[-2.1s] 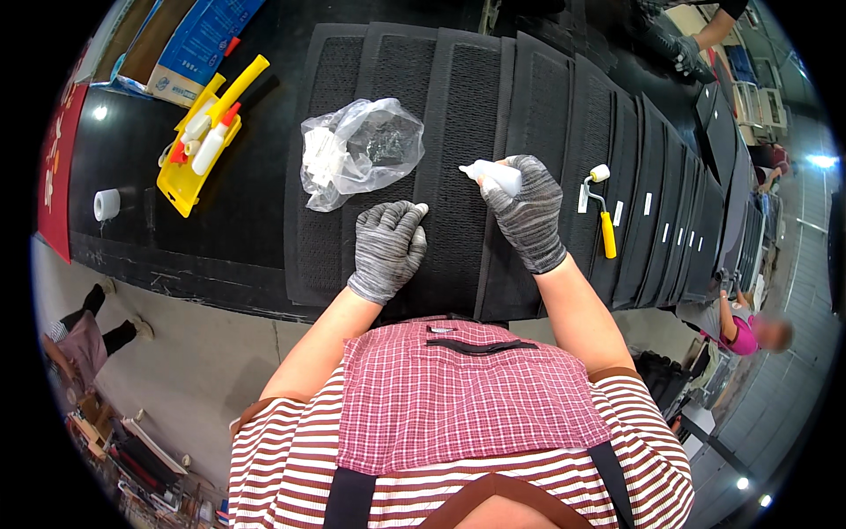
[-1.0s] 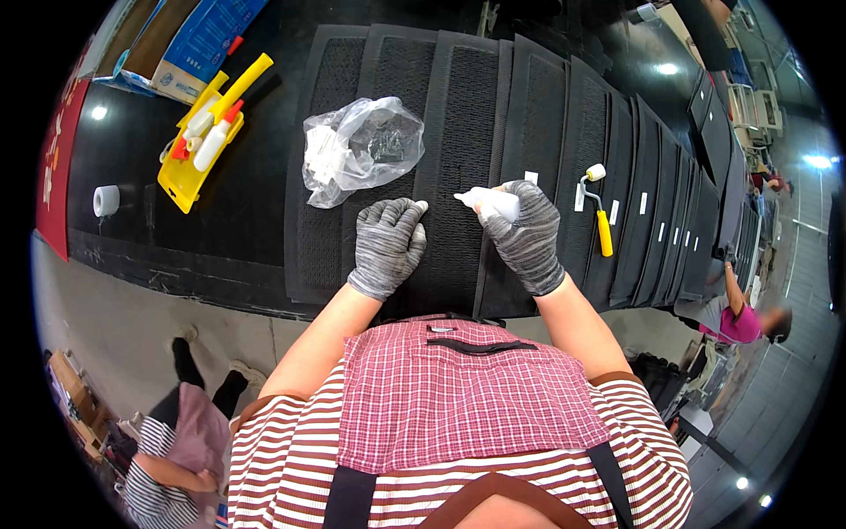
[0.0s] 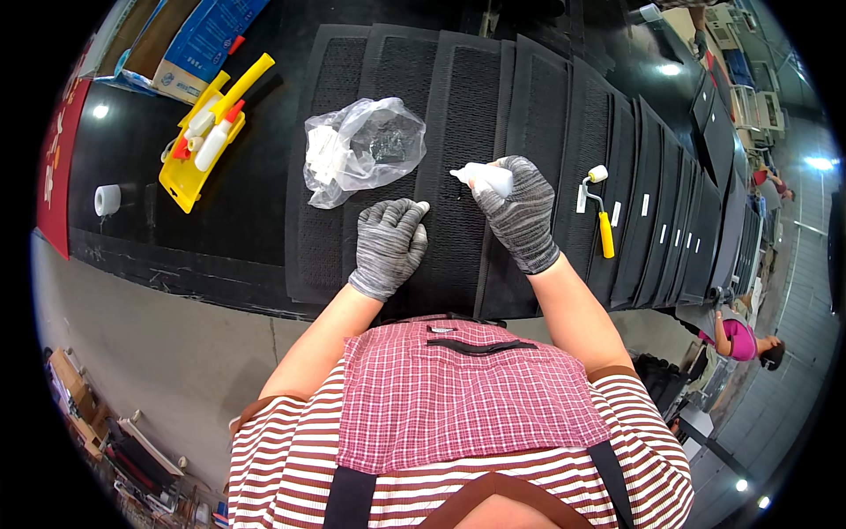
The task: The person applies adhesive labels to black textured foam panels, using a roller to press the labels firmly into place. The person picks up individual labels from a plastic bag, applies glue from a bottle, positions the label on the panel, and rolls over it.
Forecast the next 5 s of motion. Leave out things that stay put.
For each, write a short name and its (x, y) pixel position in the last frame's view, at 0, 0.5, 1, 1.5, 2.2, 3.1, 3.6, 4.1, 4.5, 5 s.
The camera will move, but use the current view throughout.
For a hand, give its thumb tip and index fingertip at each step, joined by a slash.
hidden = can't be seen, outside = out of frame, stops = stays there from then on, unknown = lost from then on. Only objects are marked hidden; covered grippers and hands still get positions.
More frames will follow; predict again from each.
white glue bottle: (485, 179) (486, 177) (486, 196) (539, 237) hidden (546, 255) stops
clear plastic bag of labels: (362, 149) (362, 149) (362, 149) (362, 149) (363, 140) (353, 137) (352, 143) (356, 143) (340, 137) (352, 147)
right hand: (474, 182)/(491, 170) (476, 183)/(492, 168) (475, 198)/(493, 184) (558, 232)/(551, 225) (408, 160)/(402, 140) (340, 173)/(337, 157) (366, 140)/(369, 141) (350, 142)/(352, 130) (325, 167)/(317, 148) (394, 171)/(399, 164)

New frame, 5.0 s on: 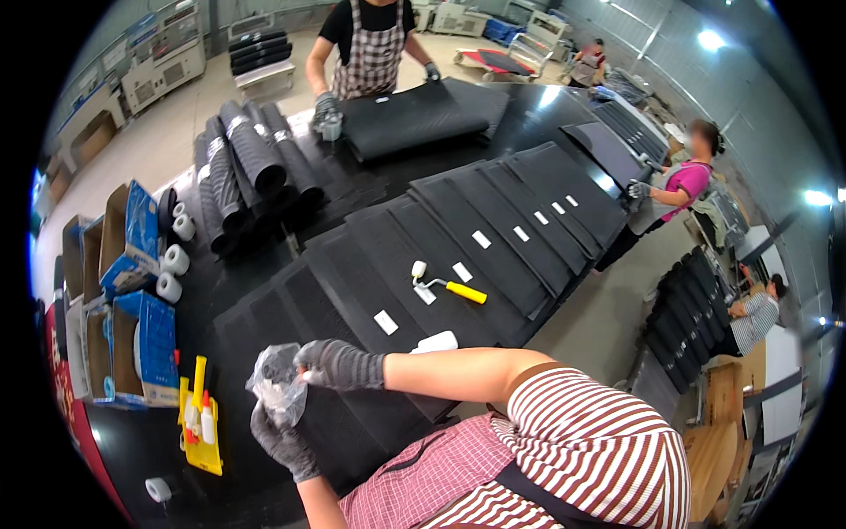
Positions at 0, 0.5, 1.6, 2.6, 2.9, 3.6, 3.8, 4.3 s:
small roller with yellow handle: (449, 286) (449, 286) (449, 286) (449, 286) (455, 288) (391, 369) (376, 374) (390, 393)
small white label: (299, 372) (323, 371) (347, 361) stops
left hand: (281, 417)/(257, 404) (339, 377)/(344, 378) (349, 394)/(348, 383) (349, 395)/(346, 384) (344, 396)/(343, 386) (350, 396)/(348, 386) stops
right hand: (303, 379)/(304, 373) (343, 359)/(335, 352) (356, 353)/(357, 348) (393, 303)/(393, 291) (467, 298)/(471, 287) (410, 382)/(399, 362) (391, 382)/(380, 363) (408, 403)/(397, 383)

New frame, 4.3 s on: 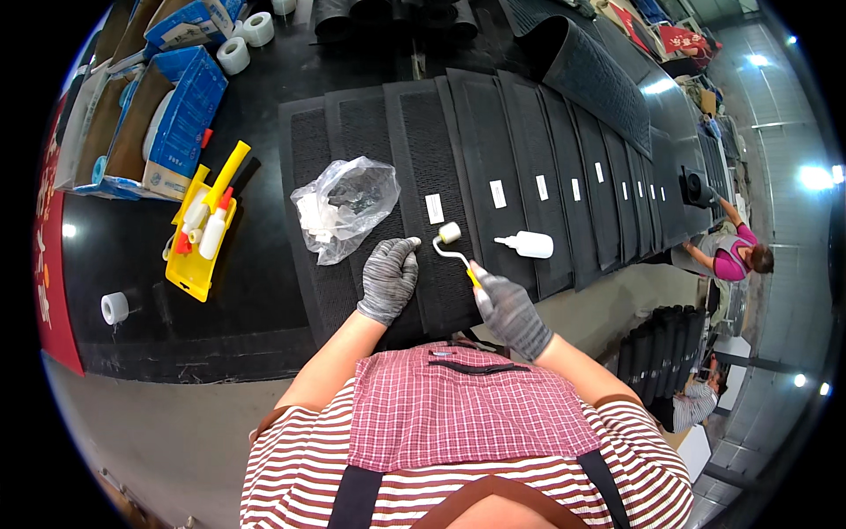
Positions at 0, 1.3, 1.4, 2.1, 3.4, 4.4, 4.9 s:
white glue bottle: (530, 245) (530, 245) (530, 245) (527, 249) (387, 209) stops
clear plastic bag of labels: (344, 206) (344, 206) (344, 206) (296, 188) stops
small roller with yellow handle: (469, 270) (539, 225) (538, 215) (553, 207) stops
left hand: (410, 255)/(415, 242) (381, 264)/(384, 250) (371, 267)/(370, 251) (288, 232)/(276, 226) (297, 237)/(286, 232) stops
right hand: (477, 288)/(474, 261) (531, 252)/(534, 227) (544, 234)/(548, 213) (523, 256)/(529, 233) (392, 213)/(404, 201) (390, 213)/(403, 201) (398, 211)/(408, 198)

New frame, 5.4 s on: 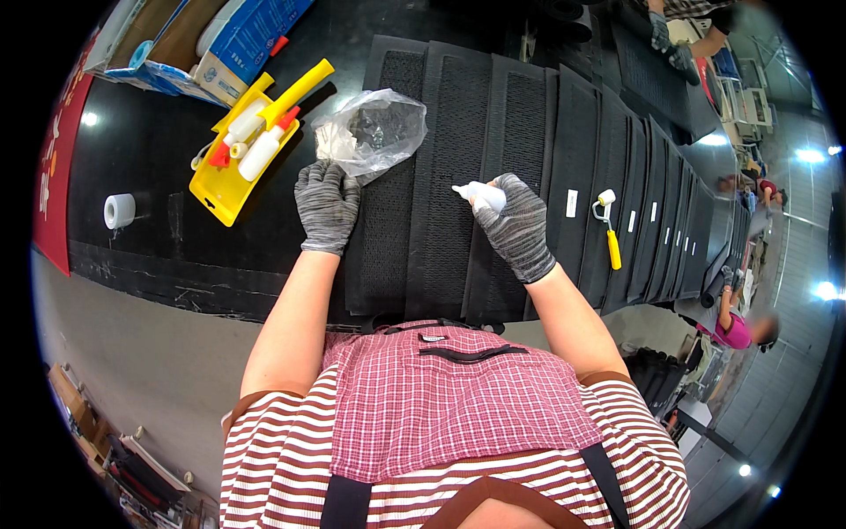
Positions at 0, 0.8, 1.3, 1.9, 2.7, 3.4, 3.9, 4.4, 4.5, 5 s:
white glue bottle: (482, 197) (473, 215) (479, 213) (475, 193) (476, 189) (562, 235) (577, 249) stops
right hand: (475, 199)/(488, 187) (466, 217)/(478, 207) (472, 216)/(484, 204) (468, 197)/(481, 186) (466, 195)/(480, 185) (573, 236)/(569, 226) (576, 214)/(584, 201) (366, 139)/(374, 135) (370, 137)/(379, 135) (370, 126)/(377, 123)

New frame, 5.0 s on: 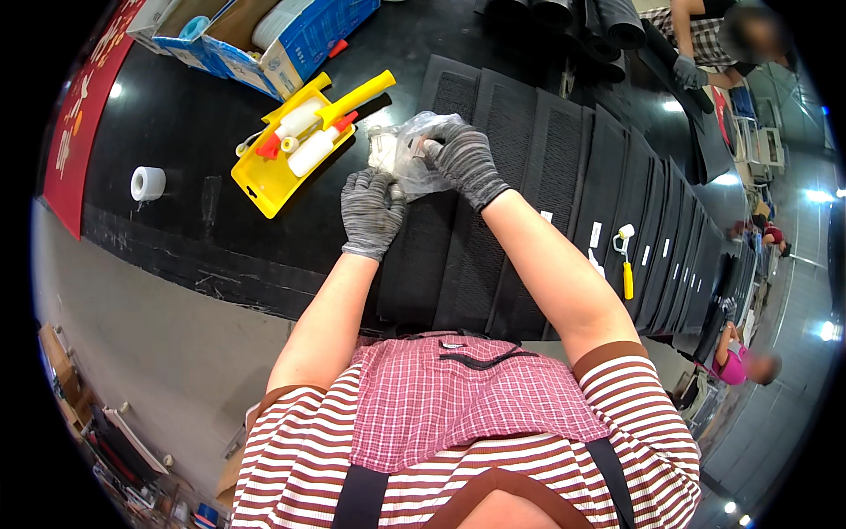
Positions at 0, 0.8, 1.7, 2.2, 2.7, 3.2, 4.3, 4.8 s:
small roller with yellow handle: (627, 262) (627, 262) (627, 262) (627, 262) (627, 262) (624, 266) (502, 226) (507, 211)
small white label: (418, 147) (491, 247) (487, 234) (487, 218) (486, 214) stops
left hand: (394, 189)/(389, 179) (480, 263)/(476, 245) (463, 243)/(461, 233) (460, 248)/(466, 236) (461, 248)/(467, 233) (432, 238)/(441, 224) (433, 240)/(446, 229) (434, 241)/(446, 232)
right hand: (419, 141)/(425, 139) (497, 242)/(495, 245) (492, 238)/(494, 233) (489, 213)/(491, 208) (486, 208)/(492, 194) (621, 267)/(631, 260) (500, 243)/(508, 224) (498, 235)/(509, 212)

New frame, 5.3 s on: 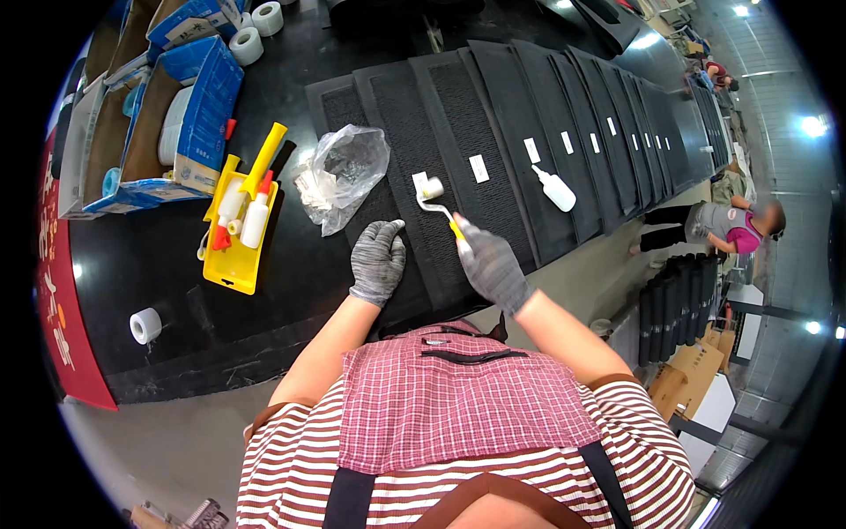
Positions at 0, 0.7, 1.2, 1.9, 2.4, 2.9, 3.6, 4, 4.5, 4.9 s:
white glue bottle: (556, 190) (556, 190) (556, 190) (553, 191) (428, 193) (391, 189) (394, 211) (388, 188) (393, 183) (400, 196)
clear plastic bag of labels: (341, 175) (341, 175) (319, 170) (307, 175) (325, 170) stops
small roller with yellow handle: (452, 221) (504, 190) stops
left hand: (394, 238)/(399, 223) (388, 237)/(390, 222) (316, 214)/(301, 205) (302, 219)/(284, 202) (321, 218)/(301, 203) stops
right hand: (460, 241)/(459, 212) (507, 216)/(515, 200) (519, 177)/(527, 159) (552, 196)/(557, 188) (422, 197)/(430, 183) (384, 196)/(393, 179) (389, 218)/(396, 197) (383, 195)/(391, 178) (387, 188)/(396, 176) (394, 201)/(403, 185)

